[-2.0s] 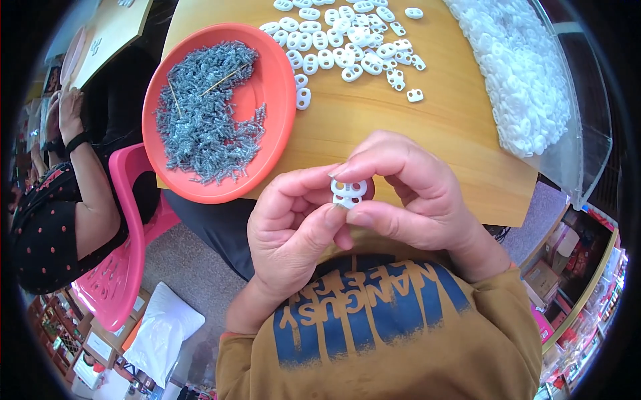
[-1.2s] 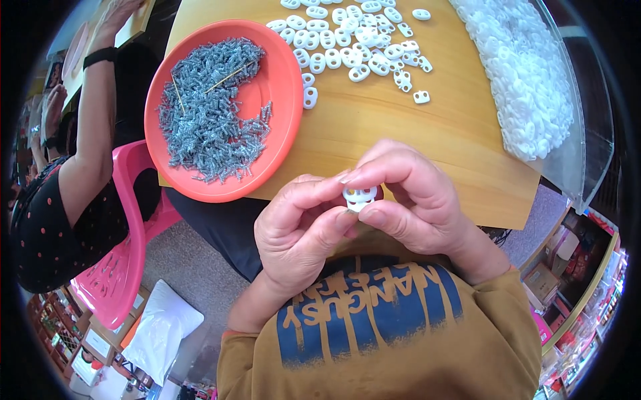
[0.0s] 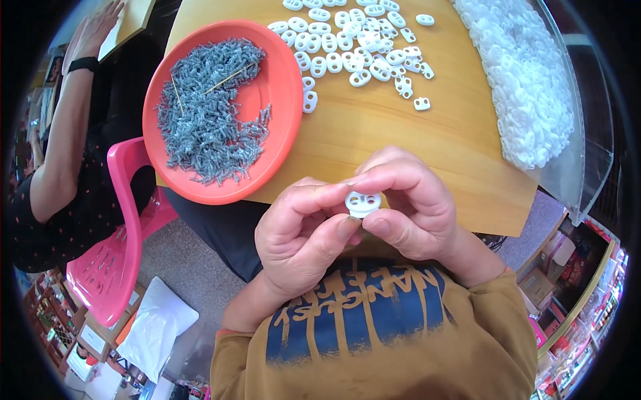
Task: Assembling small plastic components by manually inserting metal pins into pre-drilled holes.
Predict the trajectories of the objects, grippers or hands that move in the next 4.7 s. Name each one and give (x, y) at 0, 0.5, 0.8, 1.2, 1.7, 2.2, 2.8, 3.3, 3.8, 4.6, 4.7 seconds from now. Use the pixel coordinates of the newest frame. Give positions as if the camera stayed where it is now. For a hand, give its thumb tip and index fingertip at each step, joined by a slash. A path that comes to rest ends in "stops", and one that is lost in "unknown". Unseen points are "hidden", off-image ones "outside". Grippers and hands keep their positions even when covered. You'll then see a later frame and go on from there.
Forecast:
white two-hole cord lock: (363, 204) (359, 202) (357, 199) (359, 195) (361, 195) (360, 190) (341, 182) hidden outside (321, 4) (330, 5)
left hand: (351, 226)/(346, 188) (346, 219)/(341, 183) (345, 216)/(340, 180) (346, 212)/(344, 177) (347, 213)/(344, 182) (346, 207)/(344, 175) (324, 186)/(329, 166) unknown
right hand: (365, 222)/(355, 184) (365, 229)/(354, 185) (361, 225)/(357, 181) (363, 214)/(361, 179) (364, 212)/(361, 180) (363, 204)/(359, 174) (362, 207)/(353, 165) (362, 205)/(353, 187) (363, 214)/(350, 199) stops

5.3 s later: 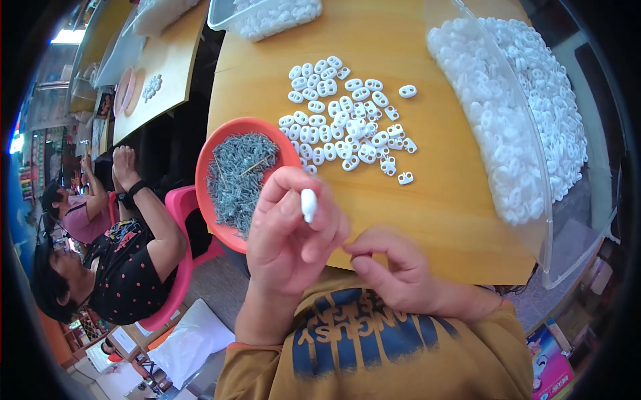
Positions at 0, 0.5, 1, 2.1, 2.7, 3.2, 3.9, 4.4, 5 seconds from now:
white two-hole cord lock: (309, 204) (358, 243) (361, 248) (346, 237) (351, 243) (357, 241) (363, 233) (352, 237) (344, 247)
left hand: (288, 200)/(310, 181) (342, 244)/(345, 227) (341, 242)/(344, 225) (324, 231)/(333, 227) (329, 239)/(334, 236) (334, 237)/(340, 241) (340, 230)/(348, 235) (335, 242)/(338, 226) (338, 264)/(331, 238)
right hand: (356, 266)/(347, 250) (372, 258)/(369, 225) (365, 261)/(365, 233) (365, 250)/(349, 228) (365, 254)/(351, 233) (374, 242)/(355, 228) (381, 229)/(364, 221) (364, 249)/(356, 231) (354, 260)/(346, 238)

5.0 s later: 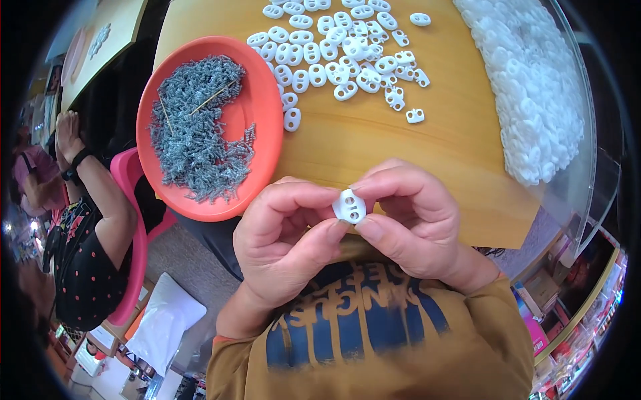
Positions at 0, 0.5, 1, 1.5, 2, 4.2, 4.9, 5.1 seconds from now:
white two-hole cord lock: (350, 207) (355, 215) (357, 211) (363, 208) (361, 205) (298, 259) (261, 270) (250, 227)
left hand: (339, 230)/(329, 193) (341, 232)/(337, 204) (346, 232)/(340, 203) (351, 224)/(347, 200) (352, 226)/(344, 195) (309, 280)/(257, 259) (297, 286)/(211, 276) (275, 262)/(209, 234)
right hand: (364, 224)/(357, 193) (368, 225)/(361, 202) (369, 220)/(362, 198) (373, 213)/(369, 193) (373, 209)/(366, 186) (313, 284)/(270, 228) (278, 301)/(228, 244) (263, 252)/(226, 204)

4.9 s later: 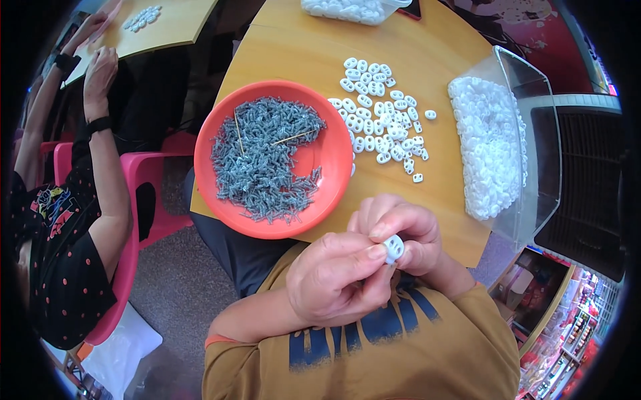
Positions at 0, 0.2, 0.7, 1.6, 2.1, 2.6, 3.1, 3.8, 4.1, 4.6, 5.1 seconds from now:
white two-hole cord lock: (393, 248) (383, 228) (388, 226) (403, 217) (409, 213) (412, 212) (409, 215) (402, 220) (406, 217) (409, 204) (414, 203)
left hand: (388, 266)/(385, 247) (375, 253)/(366, 230) (377, 244)/(371, 215) (376, 217)/(379, 205) (392, 219)/(387, 197) (392, 226)/(400, 204) (389, 226)/(398, 209) (387, 228)/(395, 213) (387, 229)/(393, 213) (391, 217)/(390, 200) (400, 223)/(393, 187)
right hand: (403, 261)/(372, 237) (397, 237)/(363, 215) (398, 242)/(378, 202) (407, 235)/(406, 193) (411, 229)/(420, 187) (419, 221)/(419, 194) (417, 225)/(415, 199) unknown

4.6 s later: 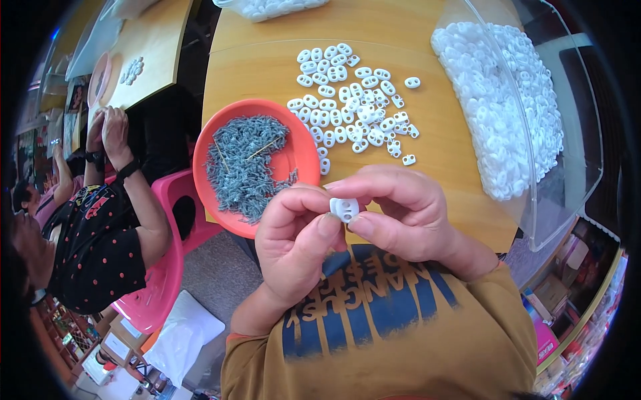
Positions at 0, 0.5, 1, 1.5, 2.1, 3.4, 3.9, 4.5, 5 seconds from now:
white oval plastic shell: (412, 82) (412, 82) (412, 82) (412, 82) (416, 83) hidden (380, 191) hidden hidden
small white plastic insert: (409, 160) (409, 160) (409, 160) (409, 160) (409, 160) (408, 160) (406, 166) (333, 216) (304, 239)
left hand: (330, 223)/(328, 205) (336, 230)/(317, 195) (344, 214)/(340, 182) outside (408, 86)/(406, 77) (380, 202)/(390, 185) (375, 221)/(386, 205) (332, 227)/(334, 214) (298, 243)/(300, 233)
right hand: (359, 225)/(334, 193) (365, 222)/(335, 189) (359, 207)/(331, 169) (329, 211)/(306, 186) (329, 282)/(314, 273) (418, 170)/(418, 154) (416, 168)/(422, 164) (343, 220)/(346, 206) (319, 247)/(307, 230)

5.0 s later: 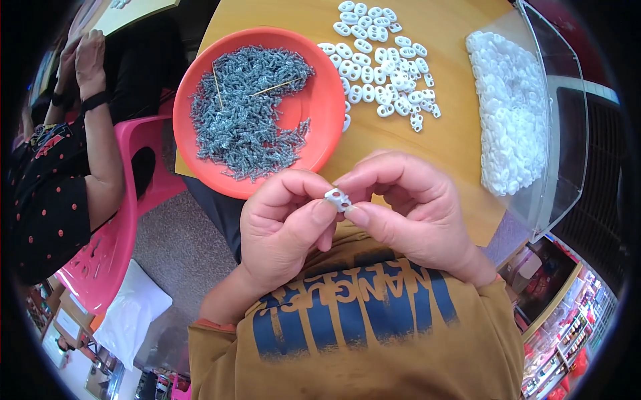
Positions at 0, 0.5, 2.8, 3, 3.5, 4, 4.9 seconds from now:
small white plastic insert: (338, 199) (286, 202) hidden (269, 206) hidden hidden hidden
left hand: (323, 204)/(327, 192) (279, 203)/(284, 198) unknown
right hand: (356, 211)/(346, 187) (348, 160)/(338, 147) (316, 123)/(320, 124) (313, 121)/(320, 123) (314, 122)/(317, 121) (322, 127)/(325, 124) (353, 141)/(345, 135)

